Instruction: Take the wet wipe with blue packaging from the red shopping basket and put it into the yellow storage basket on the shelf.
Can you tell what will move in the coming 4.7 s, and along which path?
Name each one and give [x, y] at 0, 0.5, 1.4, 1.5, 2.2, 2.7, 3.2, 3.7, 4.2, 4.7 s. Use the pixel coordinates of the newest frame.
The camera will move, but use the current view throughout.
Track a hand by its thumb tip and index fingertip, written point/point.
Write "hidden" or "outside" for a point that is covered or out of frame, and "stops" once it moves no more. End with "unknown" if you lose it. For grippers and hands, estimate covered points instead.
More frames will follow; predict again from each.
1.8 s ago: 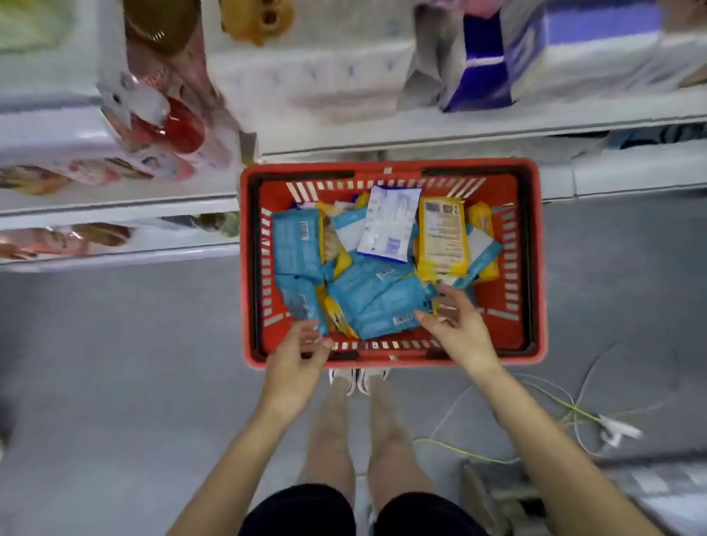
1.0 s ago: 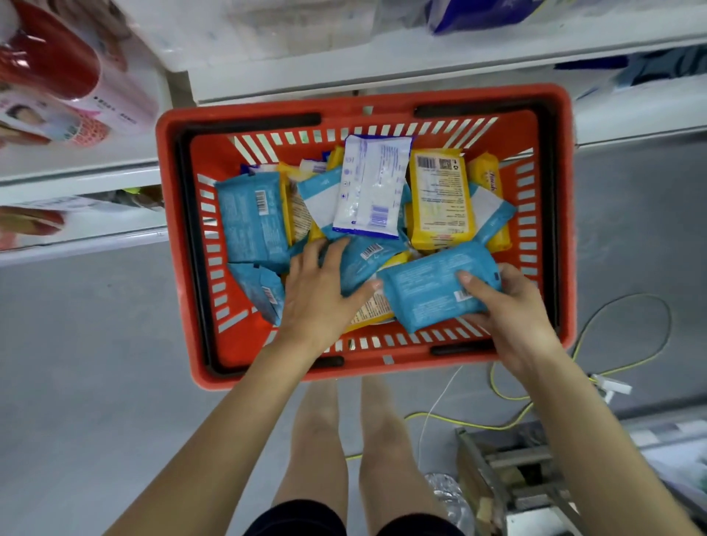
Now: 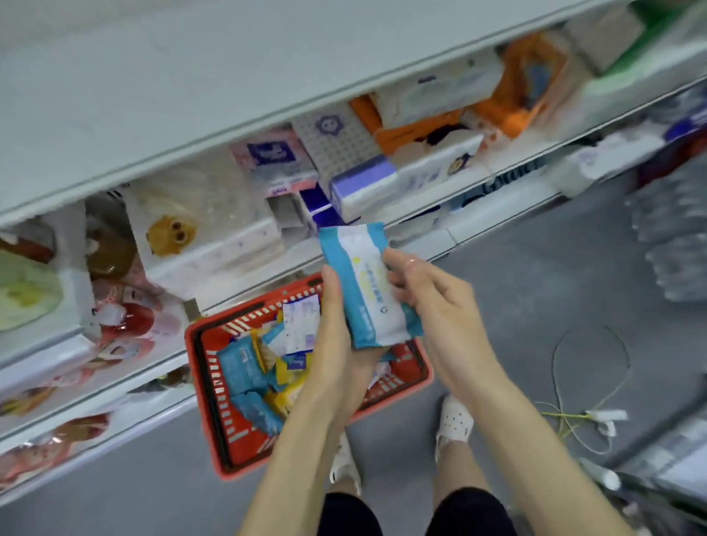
blue wet wipe pack: [368, 285] outside outside outside outside outside outside outside outside outside
blue wet wipe pack: [424, 263] outside outside outside outside outside outside outside outside outside
left hand: [341, 269]/[387, 254] outside outside outside outside outside outside outside outside outside
right hand: [397, 261]/[381, 250] outside outside outside outside outside outside outside outside outside

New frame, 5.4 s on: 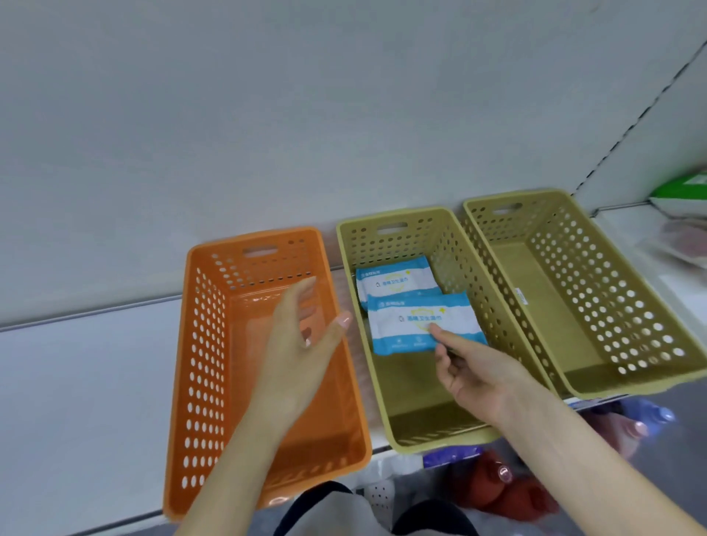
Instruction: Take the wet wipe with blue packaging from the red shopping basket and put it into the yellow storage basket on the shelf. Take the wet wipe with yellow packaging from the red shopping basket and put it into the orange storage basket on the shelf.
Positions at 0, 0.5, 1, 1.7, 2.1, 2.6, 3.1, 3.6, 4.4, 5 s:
blue wet wipe pack: [424, 322] [412, 333] stops
left hand: [347, 315]/[320, 272] [374, 333]/[327, 284] [375, 335]/[328, 284] [373, 335]/[331, 284] [206, 366]/[189, 323] outside outside outside outside outside
right hand: [423, 329]/[422, 328] [406, 343]/[414, 341] [409, 343]/[416, 356] [409, 337]/[412, 357] [332, 307]/[342, 323] outside outside outside outside outside

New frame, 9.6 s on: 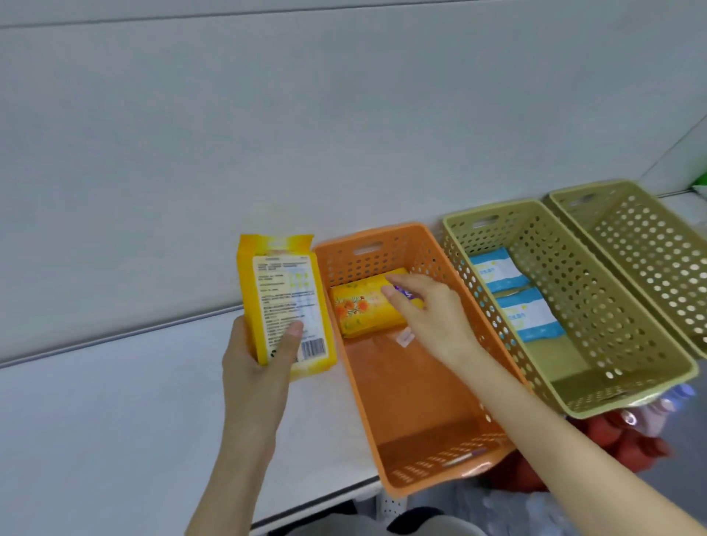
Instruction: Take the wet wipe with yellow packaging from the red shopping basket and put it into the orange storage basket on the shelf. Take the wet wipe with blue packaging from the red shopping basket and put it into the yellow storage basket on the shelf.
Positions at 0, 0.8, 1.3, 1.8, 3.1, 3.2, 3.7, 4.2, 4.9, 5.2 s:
yellow wet wipe pack: [286, 306] [470, 325] [429, 364] [450, 344] [396, 369] [396, 369] [406, 368] outside hidden hidden
left hand: [297, 319]/[284, 304] [418, 328]/[365, 270] [396, 369]/[366, 329] [351, 362]/[318, 327] [357, 354]/[355, 338] [356, 353]/[352, 339] [350, 362]/[357, 349] outside unknown
right hand: [384, 287]/[385, 275] [477, 301]/[453, 272] [458, 338]/[460, 305] [472, 322]/[478, 287] [404, 383]/[404, 328] [402, 379]/[404, 327] [403, 359]/[409, 320] outside outside outside

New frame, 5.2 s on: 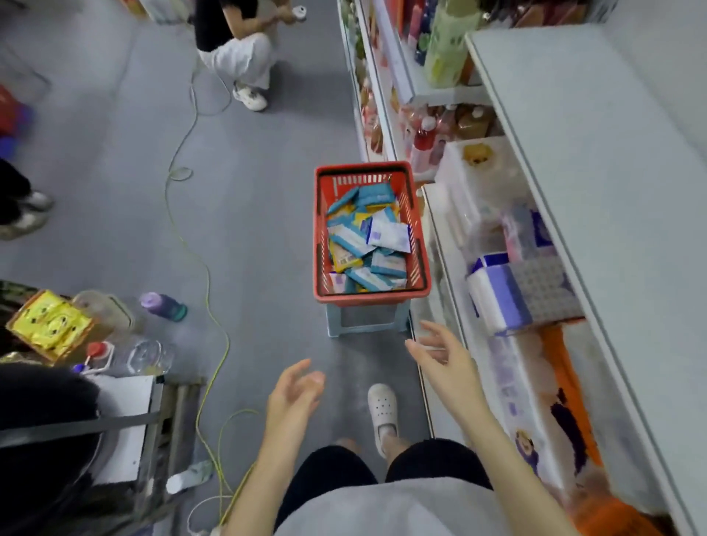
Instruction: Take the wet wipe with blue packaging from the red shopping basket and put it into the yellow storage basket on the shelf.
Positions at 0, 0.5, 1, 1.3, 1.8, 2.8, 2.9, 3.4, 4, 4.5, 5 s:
blue wet wipe pack: [384, 216] [384, 216] [382, 213] [383, 220] [388, 221] [389, 227] [385, 276] outside hidden hidden hidden
blue wet wipe pack: [350, 239] [350, 239] [350, 235] [351, 232] [340, 224] [361, 198] [368, 230] outside hidden hidden hidden
white and purple wipe pack: [389, 233] [389, 233] [381, 234] [380, 241] [384, 252] [384, 252] [384, 252] [384, 252] hidden hidden hidden
left hand: [328, 378]/[319, 362] [323, 263]/[318, 256] [349, 235]/[345, 240] [350, 228]/[349, 230] [336, 217]/[339, 213] [368, 230]/[372, 208] [365, 276]/[376, 245] outside unknown
right hand: [408, 341]/[416, 320] [378, 243]/[386, 240] [378, 222]/[387, 208] [376, 227]/[391, 214] [383, 212]/[386, 212] [421, 216]/[419, 210] [421, 255]/[418, 246] outside unknown

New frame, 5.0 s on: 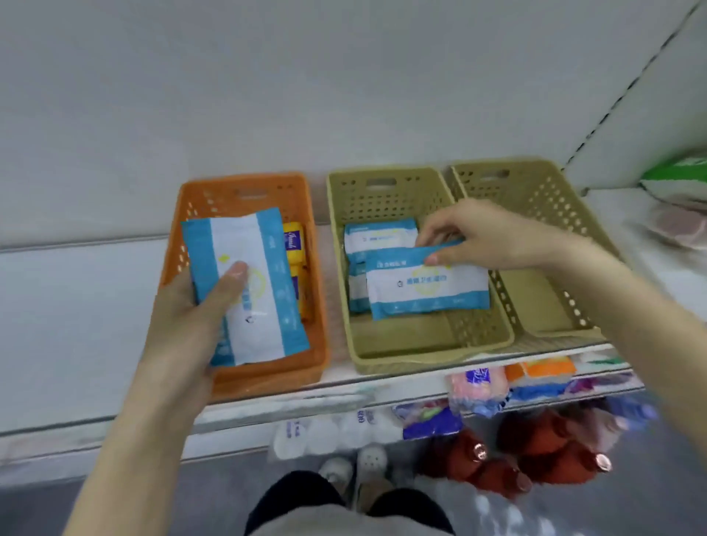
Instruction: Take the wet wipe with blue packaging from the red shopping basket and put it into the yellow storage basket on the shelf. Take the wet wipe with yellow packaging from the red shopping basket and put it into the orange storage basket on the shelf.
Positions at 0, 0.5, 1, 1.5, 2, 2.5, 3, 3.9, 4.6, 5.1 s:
blue wet wipe pack: [428, 280] [404, 334] [401, 334] [401, 334] [401, 334] [401, 334] [401, 334] [401, 334] hidden hidden
blue wet wipe pack: [245, 287] [267, 283] [301, 277] [377, 256] [395, 249] [380, 235] [381, 234] [389, 236] hidden hidden
left hand: [241, 264]/[252, 258] [258, 270]/[265, 258] [281, 254]/[295, 245] [361, 253]/[360, 240] [321, 223]/[324, 211] [354, 252]/[305, 212] [356, 252]/[306, 208] [200, 337]/[166, 311] outside outside
right hand: [422, 263]/[416, 252] [400, 317]/[394, 310] [391, 261]/[390, 264] [388, 249]/[376, 250] [395, 254]/[394, 260] [376, 237]/[380, 243] [381, 244]/[383, 249] [268, 253]/[268, 239] outside outside

